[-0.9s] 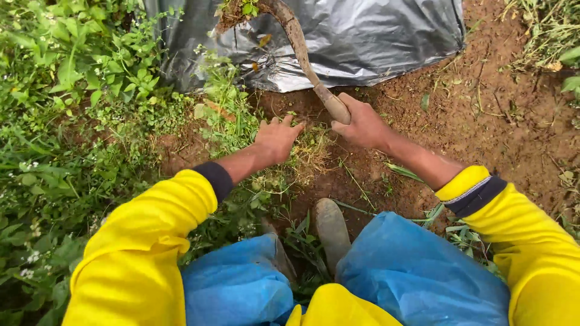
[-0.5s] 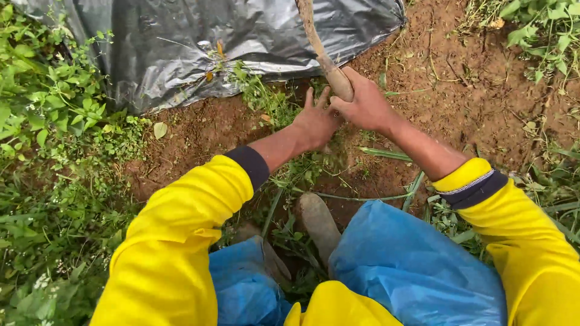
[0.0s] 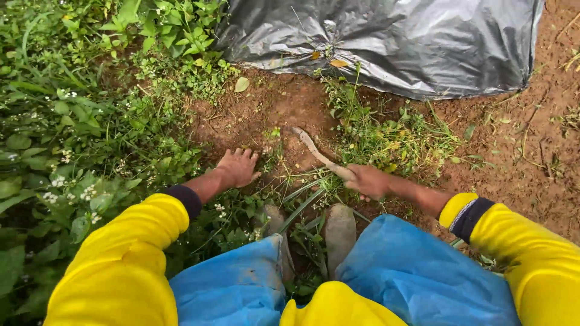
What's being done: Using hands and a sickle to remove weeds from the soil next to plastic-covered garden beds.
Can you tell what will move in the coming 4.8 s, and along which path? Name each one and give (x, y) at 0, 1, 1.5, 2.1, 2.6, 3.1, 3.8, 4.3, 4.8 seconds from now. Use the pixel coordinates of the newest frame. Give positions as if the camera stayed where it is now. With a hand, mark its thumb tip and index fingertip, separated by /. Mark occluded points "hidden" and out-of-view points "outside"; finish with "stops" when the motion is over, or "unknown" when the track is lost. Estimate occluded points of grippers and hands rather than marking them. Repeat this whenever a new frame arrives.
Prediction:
sickle with wooden handle: (314, 150) (317, 159) (302, 148) (301, 153) (304, 145) (335, 145) (305, 141) (307, 148) (315, 162)
left hand: (258, 176)/(254, 158) (253, 150)/(251, 155) (246, 151)/(244, 158) (249, 173)/(243, 174) (251, 166)/(257, 152) (262, 150)/(279, 152) (257, 158)/(276, 149) (250, 154)/(255, 154) (252, 150)/(243, 139)
right hand: (348, 184)/(347, 180) (351, 199)/(354, 191) (331, 187)/(336, 181) (332, 189)/(335, 184) (333, 183)/(338, 176) (351, 187)/(357, 184) (331, 177)/(335, 172) (336, 186)/(342, 179) (351, 201)/(355, 195)

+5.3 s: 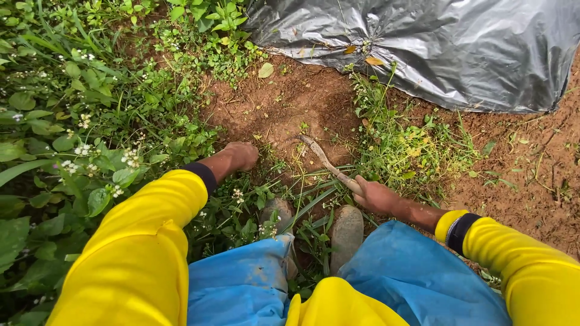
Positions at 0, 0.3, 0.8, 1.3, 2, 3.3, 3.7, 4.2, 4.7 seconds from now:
sickle with wooden handle: (324, 159) (308, 149) (328, 155) (352, 158) (281, 172) (376, 190) (417, 168) (476, 190) (428, 208)
bunch of cut weeds: (406, 147) (406, 147) (406, 147) (406, 147) (406, 147) (406, 147) (411, 149) (394, 147) (387, 154)
left hand: (252, 157)/(249, 159) (252, 158)/(247, 160) (258, 155)/(253, 156) (249, 134)/(243, 133) (214, 120)/(212, 109) (214, 120)/(207, 109) (304, 141)/(292, 120) (405, 149)/(381, 119) (404, 171)/(379, 139)
right hand: (355, 198)/(358, 191) (336, 188)/(340, 179) (360, 195)/(363, 187) (380, 208)/(379, 196) (298, 185)/(307, 193) (398, 207)/(401, 206) (446, 205)/(445, 207) (461, 220)/(468, 218) (427, 229)/(433, 206)

